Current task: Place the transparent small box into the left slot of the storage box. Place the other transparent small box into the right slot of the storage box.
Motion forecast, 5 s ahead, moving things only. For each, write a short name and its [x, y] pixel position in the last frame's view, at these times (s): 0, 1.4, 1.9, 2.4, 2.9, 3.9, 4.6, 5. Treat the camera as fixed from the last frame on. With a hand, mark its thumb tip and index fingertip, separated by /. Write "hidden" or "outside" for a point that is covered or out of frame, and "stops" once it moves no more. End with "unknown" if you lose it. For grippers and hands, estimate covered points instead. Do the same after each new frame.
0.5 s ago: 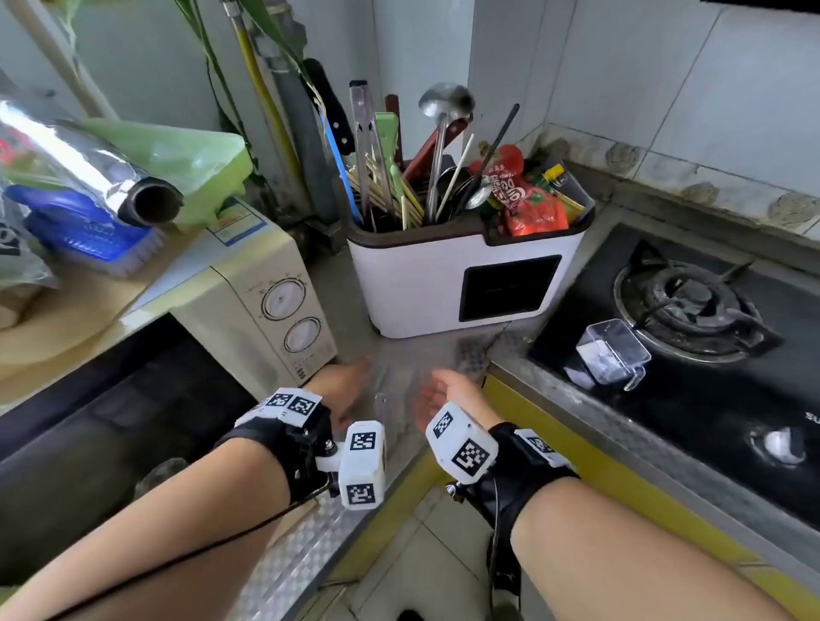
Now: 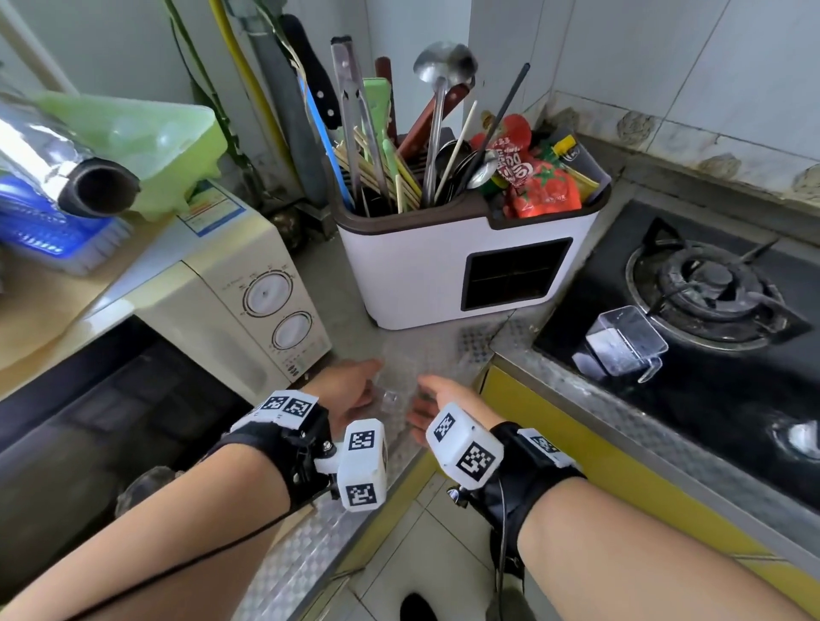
transparent small box: [398, 375] [497, 304] [494, 296] [490, 283] stops
transparent small box: [625, 342] [625, 342] [625, 342] [625, 342] [618, 343] [562, 309] [535, 293] [531, 286]
left hand: [382, 365]/[380, 379] [490, 292]/[488, 323] [476, 305]/[487, 307] [495, 323]/[507, 325] [598, 338]/[600, 342] [547, 329]/[565, 331] [528, 304]/[535, 315] [503, 302]/[514, 306]
right hand: [408, 378]/[410, 397] [504, 303]/[500, 323] [505, 301]/[503, 307] [534, 292]/[523, 289] [680, 318]/[693, 324] [579, 325]/[575, 322] [542, 302]/[539, 301] [539, 299]/[530, 299]

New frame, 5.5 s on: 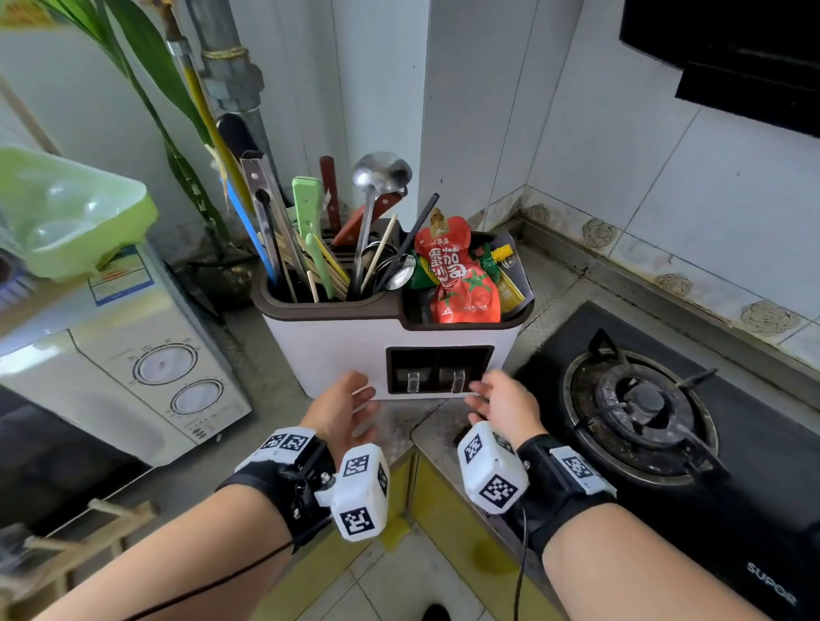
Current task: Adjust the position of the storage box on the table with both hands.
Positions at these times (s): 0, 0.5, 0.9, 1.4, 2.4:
transparent small box: [457, 375] [457, 375] [454, 379] [408, 379] [355, 357]
white and brown storage box with utensils: [391, 341] [391, 341] [389, 340] [363, 323] [345, 293]
left hand: [367, 379]/[376, 384] [350, 307]/[304, 338] [348, 303]/[302, 339] [319, 275]/[293, 301] [292, 240]/[296, 259]
right hand: [484, 379]/[474, 378] [510, 311]/[507, 318] [504, 319]/[504, 314] [448, 331]/[464, 331] [382, 315]/[432, 326]

